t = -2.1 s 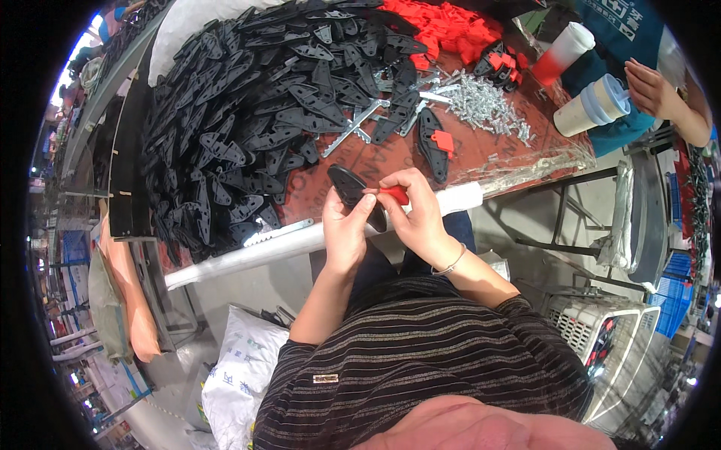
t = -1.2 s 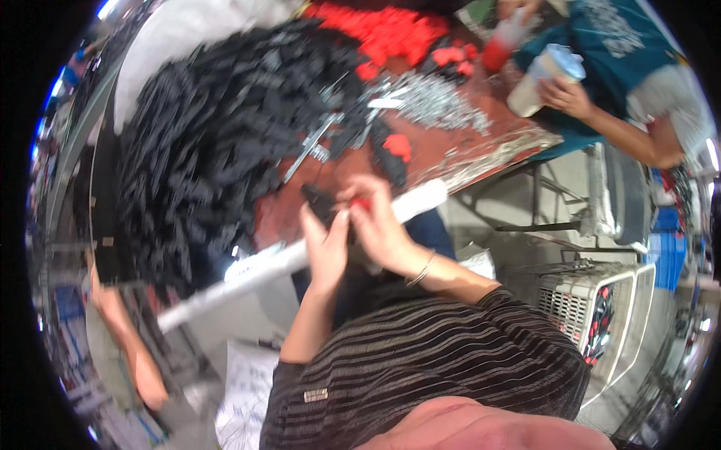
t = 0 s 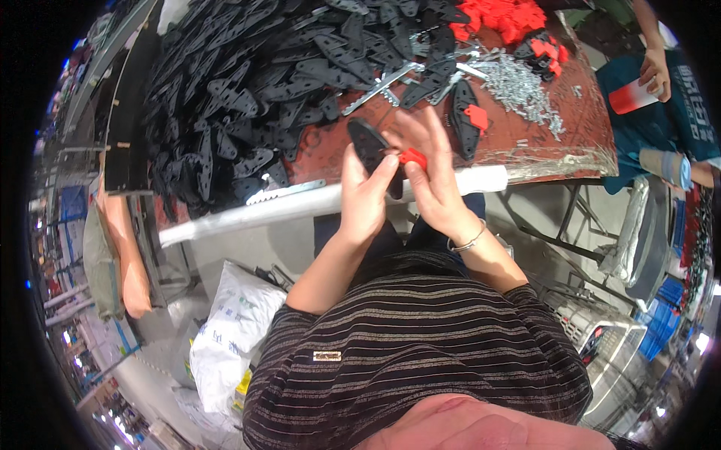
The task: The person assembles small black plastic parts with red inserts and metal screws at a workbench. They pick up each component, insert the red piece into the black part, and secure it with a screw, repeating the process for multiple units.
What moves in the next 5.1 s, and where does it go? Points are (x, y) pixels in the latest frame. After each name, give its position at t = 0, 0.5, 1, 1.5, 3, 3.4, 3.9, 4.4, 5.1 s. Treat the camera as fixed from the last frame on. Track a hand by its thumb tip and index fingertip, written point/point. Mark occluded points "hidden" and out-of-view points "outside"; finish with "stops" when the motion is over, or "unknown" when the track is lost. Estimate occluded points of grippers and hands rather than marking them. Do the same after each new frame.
black oval plastic plate: (375, 155) (382, 156) (398, 164) (412, 171) (472, 114) (467, 105) (570, 91) (565, 74) (565, 77)
red plastic insert: (412, 159) (417, 167) (420, 168) (429, 184) (485, 115) (475, 114) (580, 91) (571, 74) (571, 72)
assembled black plate with red insert: (466, 119) (466, 119) (466, 119) (466, 119) (466, 119) (464, 109) (567, 94) (563, 78) (564, 89)
left hand: (393, 158)/(382, 139) (397, 161)/(390, 135) (408, 163)/(408, 141) (422, 174)/(423, 145) (441, 143)/(433, 115) (455, 134)/(448, 106) (424, 135)/(418, 107) (412, 131)/(407, 112) (453, 40)/(460, 29)
right hand: (411, 164)/(427, 108) (418, 170)/(425, 112) (424, 164)/(432, 103) (431, 140)/(406, 120) (476, 122)/(494, 108) (460, 125)/(479, 101) (564, 85)/(576, 83) (565, 77)/(579, 77) (510, 142)/(515, 141)

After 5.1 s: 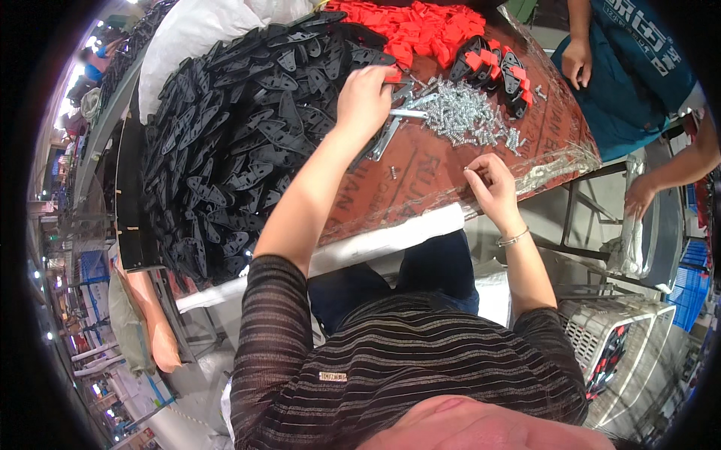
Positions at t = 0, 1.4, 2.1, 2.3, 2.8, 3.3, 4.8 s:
black oval plastic plate: hidden (360, 209) (369, 210) (374, 208) (387, 223) (335, 199) (340, 214)
small metal spring: (465, 169) (370, 209) (378, 212) (383, 210) (366, 205) (350, 200) (354, 211)
left hand: (387, 86)/(391, 71) (362, 234)/(361, 214) (369, 233)/(367, 216) (373, 232)/(373, 215) (368, 230)/(367, 207) (334, 202)/(341, 191) (349, 214)/(349, 200)
right hand: (469, 173)/(473, 170) (377, 211)/(379, 202) (384, 210)/(385, 207) (386, 212)/(388, 209) (389, 234)/(388, 221) (398, 97)/(399, 79) (378, 228)/(375, 209)

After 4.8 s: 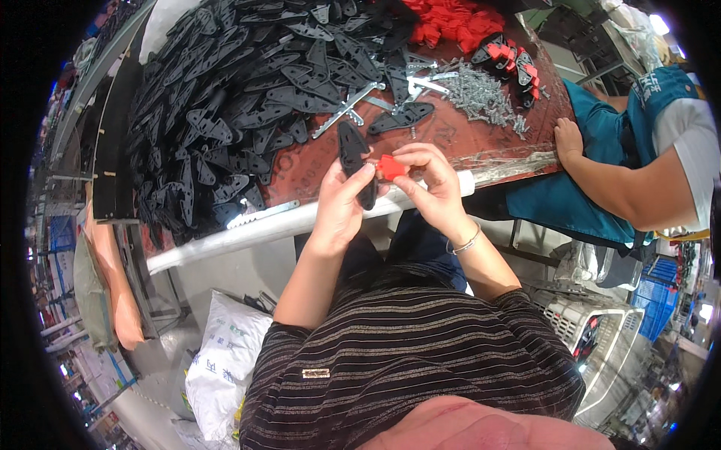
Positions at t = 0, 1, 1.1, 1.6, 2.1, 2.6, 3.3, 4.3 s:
left hand: (369, 163)/(368, 151) (368, 169)/(370, 165) (365, 169)/(368, 162) (369, 172)/(373, 170) (371, 173)/(370, 169) (373, 174)/(375, 168) (369, 160)/(369, 153) (375, 164)/(377, 165)
right hand: (398, 180)/(399, 160) (394, 176)/(392, 159) (391, 177)/(389, 160) (391, 180)/(389, 164) (388, 180)/(388, 168) (396, 163)/(390, 151) (392, 166)/(391, 156) (387, 179)/(391, 161)

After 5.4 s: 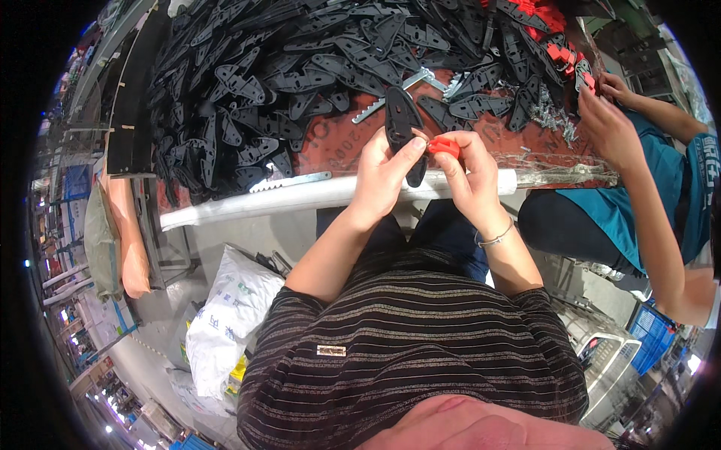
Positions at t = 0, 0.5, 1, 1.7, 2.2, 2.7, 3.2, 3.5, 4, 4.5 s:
black oval plastic plate: (406, 135) (414, 138) (423, 146) (437, 154) (437, 158) (449, 182) (441, 187) (347, 127) (357, 133) (357, 133)
red plastic insert: (444, 147) (443, 154) (447, 158) (450, 176) (456, 176) (454, 196) (453, 200) (359, 139) (368, 136) (368, 136)
black oval plastic plate: (522, 106) (522, 106) (522, 106) (522, 106) (522, 106) (522, 106) (522, 106) (524, 109) (511, 92) (417, 141)
left hand: (419, 139)/(421, 137) (425, 151)/(422, 137) (432, 154)/(434, 138) (447, 178)/(420, 122) (447, 194)/(415, 129) (454, 216)/(430, 153) (442, 198)/(447, 175) (361, 148)/(352, 130) (416, 153)/(410, 120) (415, 140)/(420, 127)
right hand: (436, 154)/(443, 140) (433, 163)/(442, 148) (456, 137)/(450, 107) (468, 127)/(439, 105) (475, 122)/(431, 110) (468, 149)/(444, 140) (466, 155)/(451, 145) (511, 127)/(534, 116) (499, 126)/(526, 116) (522, 153)/(521, 137)

